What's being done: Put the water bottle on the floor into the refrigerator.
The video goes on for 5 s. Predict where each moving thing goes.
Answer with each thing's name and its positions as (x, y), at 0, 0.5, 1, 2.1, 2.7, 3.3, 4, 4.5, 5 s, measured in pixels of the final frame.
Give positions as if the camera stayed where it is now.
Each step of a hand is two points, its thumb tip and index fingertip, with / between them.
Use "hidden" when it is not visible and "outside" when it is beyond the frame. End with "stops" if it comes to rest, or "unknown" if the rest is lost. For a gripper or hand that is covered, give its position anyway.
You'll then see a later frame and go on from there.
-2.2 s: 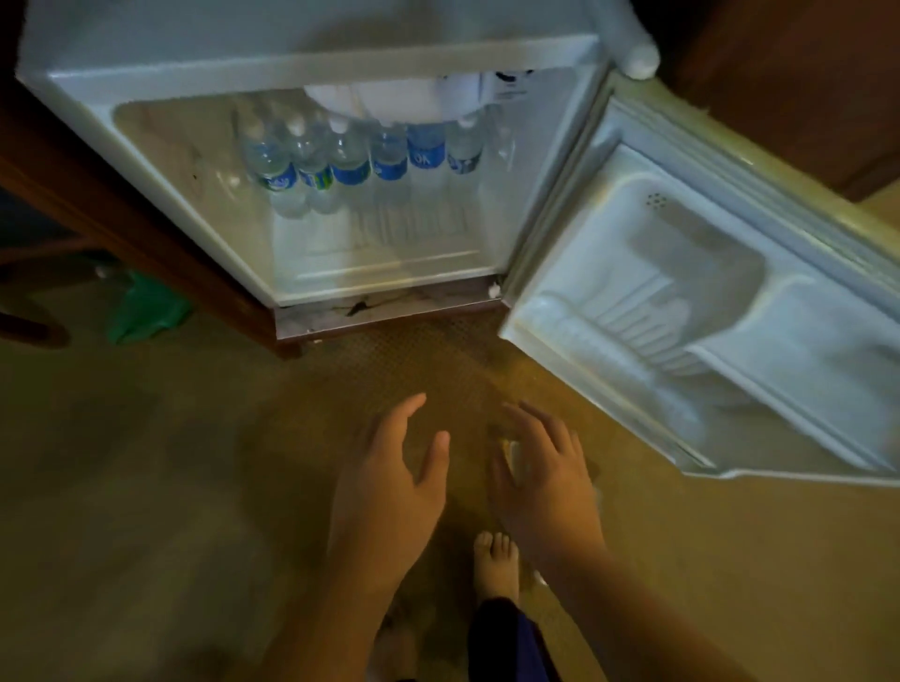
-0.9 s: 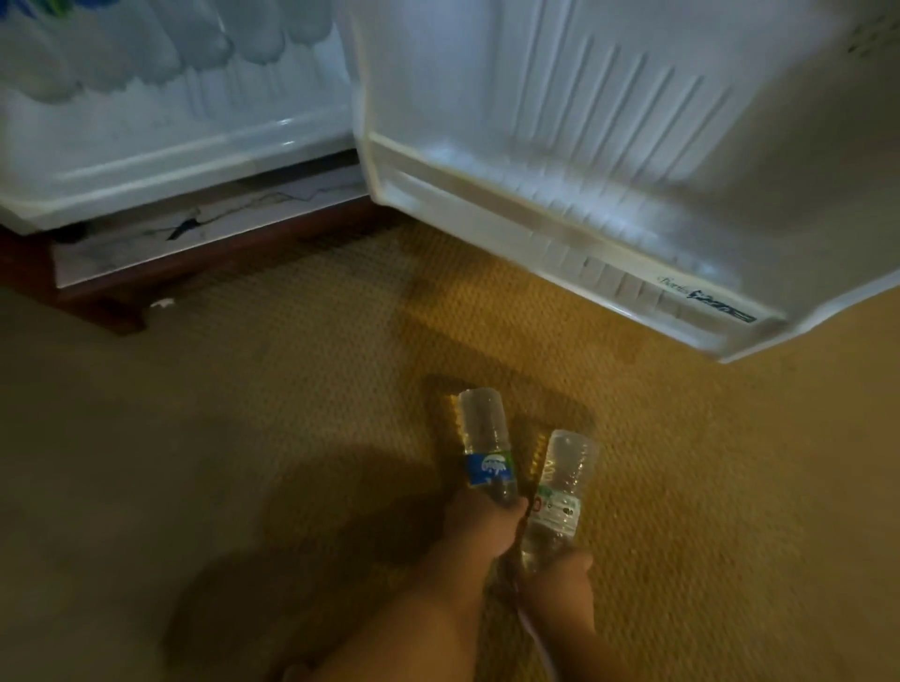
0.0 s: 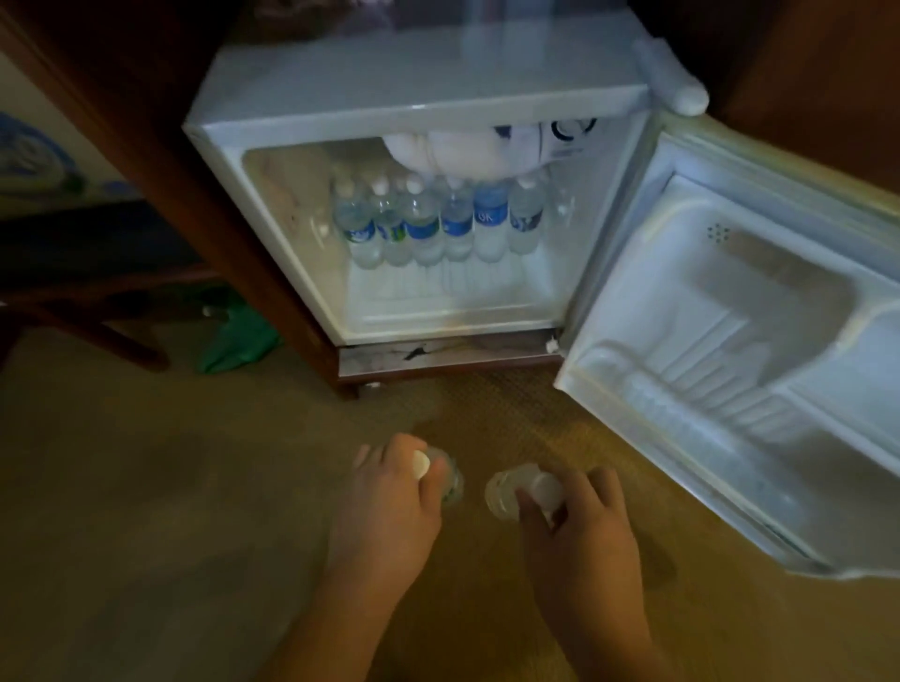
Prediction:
water bottle with blue-green label: (440, 475) (399, 335) (445, 262) (484, 239) (494, 241) (500, 240) (497, 242) (495, 236) (496, 225)
water bottle with white label: (517, 492) (471, 318) (509, 223) (530, 217) (529, 227) (532, 222) (530, 225) (530, 225) (534, 217)
left hand: (444, 455)/(439, 449) (385, 311)/(388, 298) (435, 236)/(430, 225) (493, 207)/(481, 197) (502, 204)/(494, 196) (500, 203)/(495, 194) (509, 210)/(498, 196) (505, 220)/(487, 202) (435, 185)/(418, 185)
right hand: (520, 498)/(533, 471) (480, 296)/(490, 280) (503, 222)/(515, 214) (541, 196)/(549, 191) (531, 224)/(556, 196) (529, 227)/(547, 202) (517, 240)/(549, 207) (505, 254)/(542, 232) (433, 184)/(458, 160)

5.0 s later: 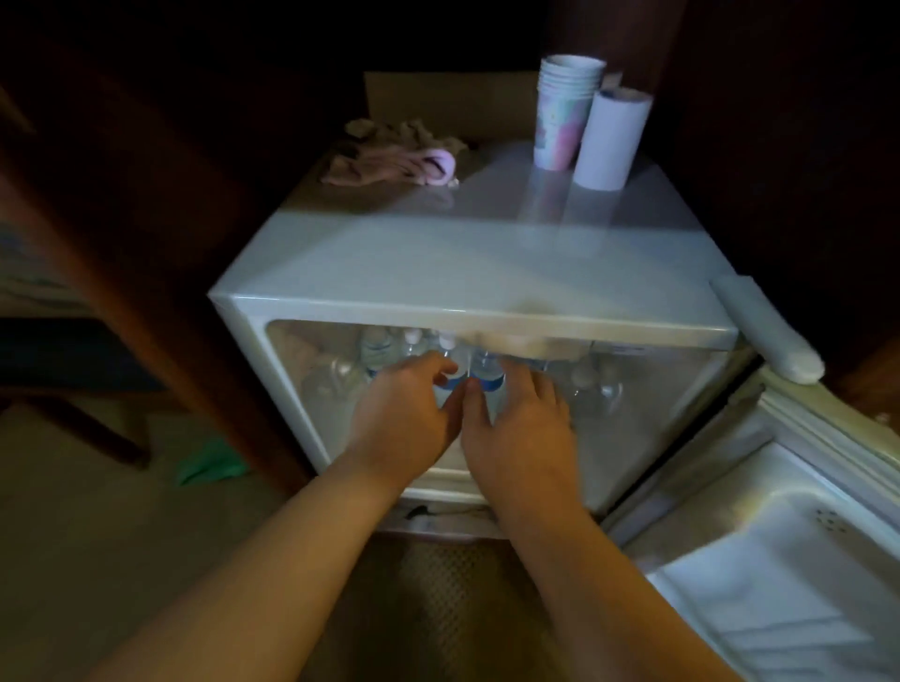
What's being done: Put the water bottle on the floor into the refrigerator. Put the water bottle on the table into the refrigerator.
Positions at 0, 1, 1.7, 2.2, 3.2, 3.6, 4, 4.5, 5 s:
water bottle with blue-green label: hidden hidden hidden hidden hidden hidden (228, 606) (397, 458) (411, 444)
water bottle with white label: hidden outside outside outside hidden hidden (541, 578) (472, 457) (471, 417)

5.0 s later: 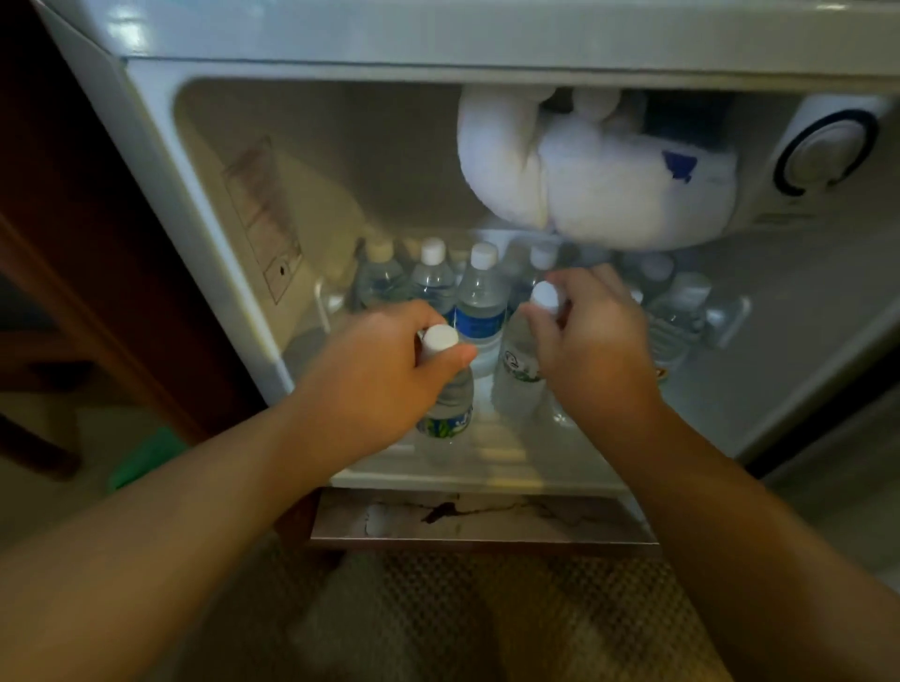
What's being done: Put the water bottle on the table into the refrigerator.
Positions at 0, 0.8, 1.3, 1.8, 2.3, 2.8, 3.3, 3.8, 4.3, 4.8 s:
water bottle with blue-green label: (444, 394) (460, 377) (486, 350) (480, 357) (481, 357) hidden hidden hidden hidden hidden
water bottle with white label: (525, 359) (537, 352) (557, 317) stops
left hand: (471, 345)/(449, 346) (491, 309)/(462, 313) (521, 288)/(487, 283) (506, 304)/(477, 285) (512, 306)/(479, 268) unknown
right hand: (532, 306)/(547, 289) (540, 312)/(556, 262) (584, 351)/(594, 319) (594, 407)/(608, 356) (612, 401)/(625, 341) unknown

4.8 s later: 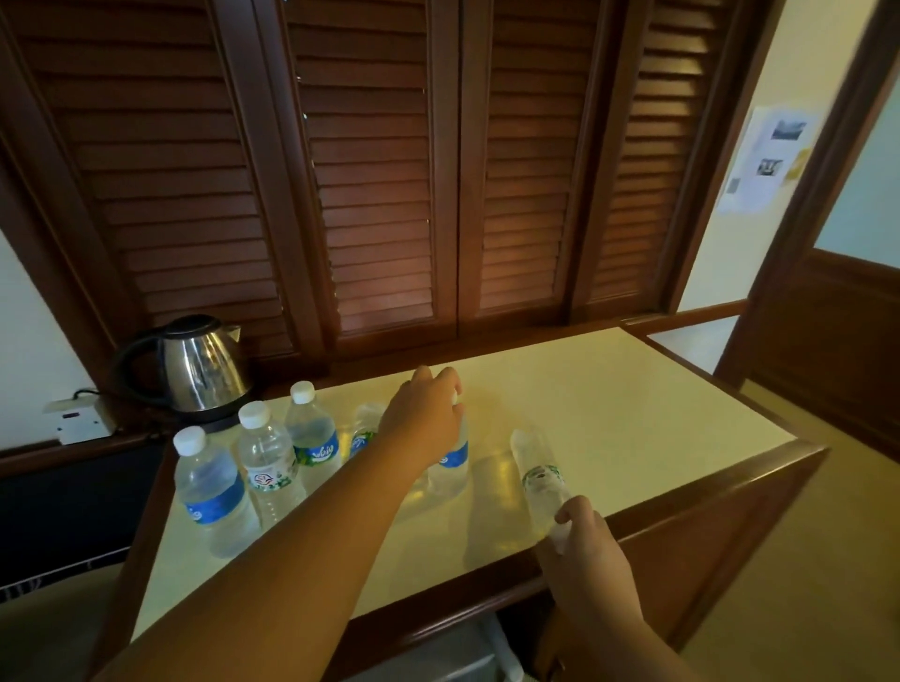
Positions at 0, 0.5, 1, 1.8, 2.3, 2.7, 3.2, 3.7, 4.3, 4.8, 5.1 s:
water bottle with blue label: (450, 447) (442, 575) outside outside outside outside outside outside outside stops
water bottle with white label: (543, 485) (562, 543) outside outside outside outside stops
left hand: (461, 400)/(457, 389) (452, 516)/(439, 499) outside outside outside outside outside outside outside outside outside
right hand: (543, 540)/(557, 519) (588, 545)/(599, 514) outside outside outside outside outside outside outside outside outside

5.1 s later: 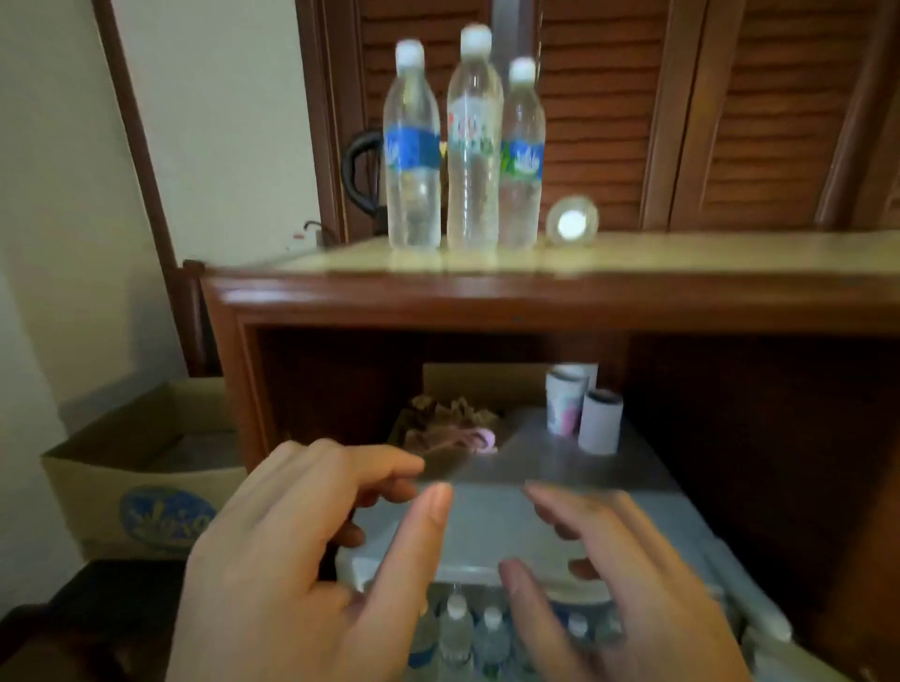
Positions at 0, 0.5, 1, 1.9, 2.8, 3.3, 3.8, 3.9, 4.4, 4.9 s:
water bottle with blue label: (412, 148) (412, 148) (412, 148) (410, 120) outside outside outside outside outside outside
water bottle with white label: (474, 141) (474, 141) (474, 141) (478, 113) hidden outside outside outside outside outside
left hand: (456, 517)/(444, 488) outside outside outside/(415, 0) unknown
right hand: (494, 596)/(501, 504) outside outside outside unknown

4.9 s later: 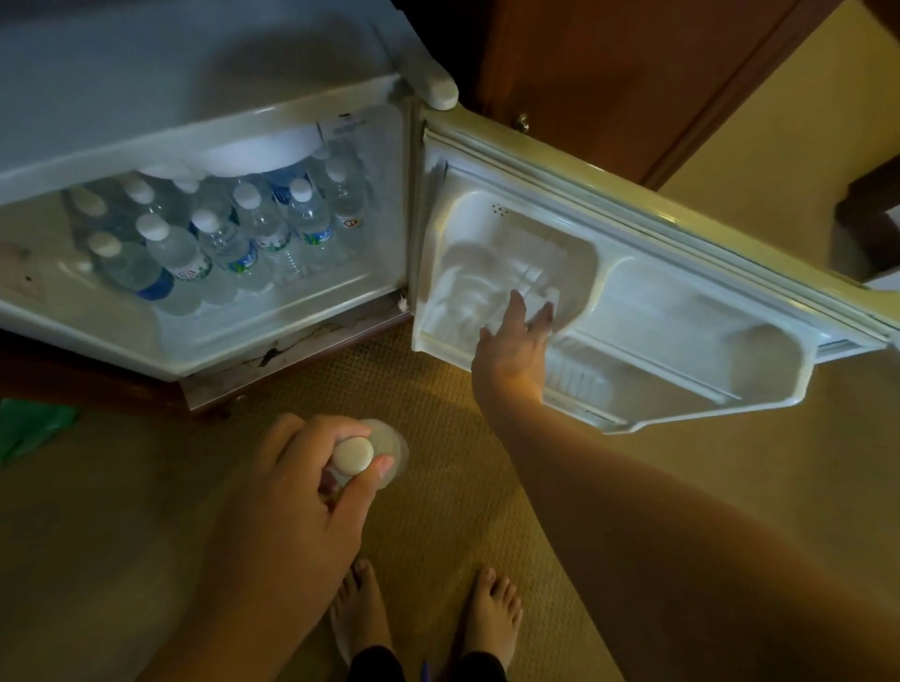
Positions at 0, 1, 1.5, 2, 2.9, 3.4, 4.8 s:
water bottle with blue label: (371, 453) (420, 436) (443, 440) (459, 445) (514, 358) (527, 300) (552, 357)
water bottle with white label: (515, 321) (548, 348) (559, 354) (583, 363) (612, 380) stops
left hand: (388, 471)/(372, 445) (439, 446)/(420, 429) (457, 459)/(440, 430) (474, 467)/(461, 441) (528, 352)/(516, 329) (535, 286)/(532, 269) (567, 341)/(540, 335)
right hand: (494, 330)/(519, 290) (534, 367)/(555, 334) (559, 376)/(586, 371) (570, 351)/(598, 358) (578, 404)/(624, 398) (551, 453)/(584, 438) (571, 462)/(614, 420)

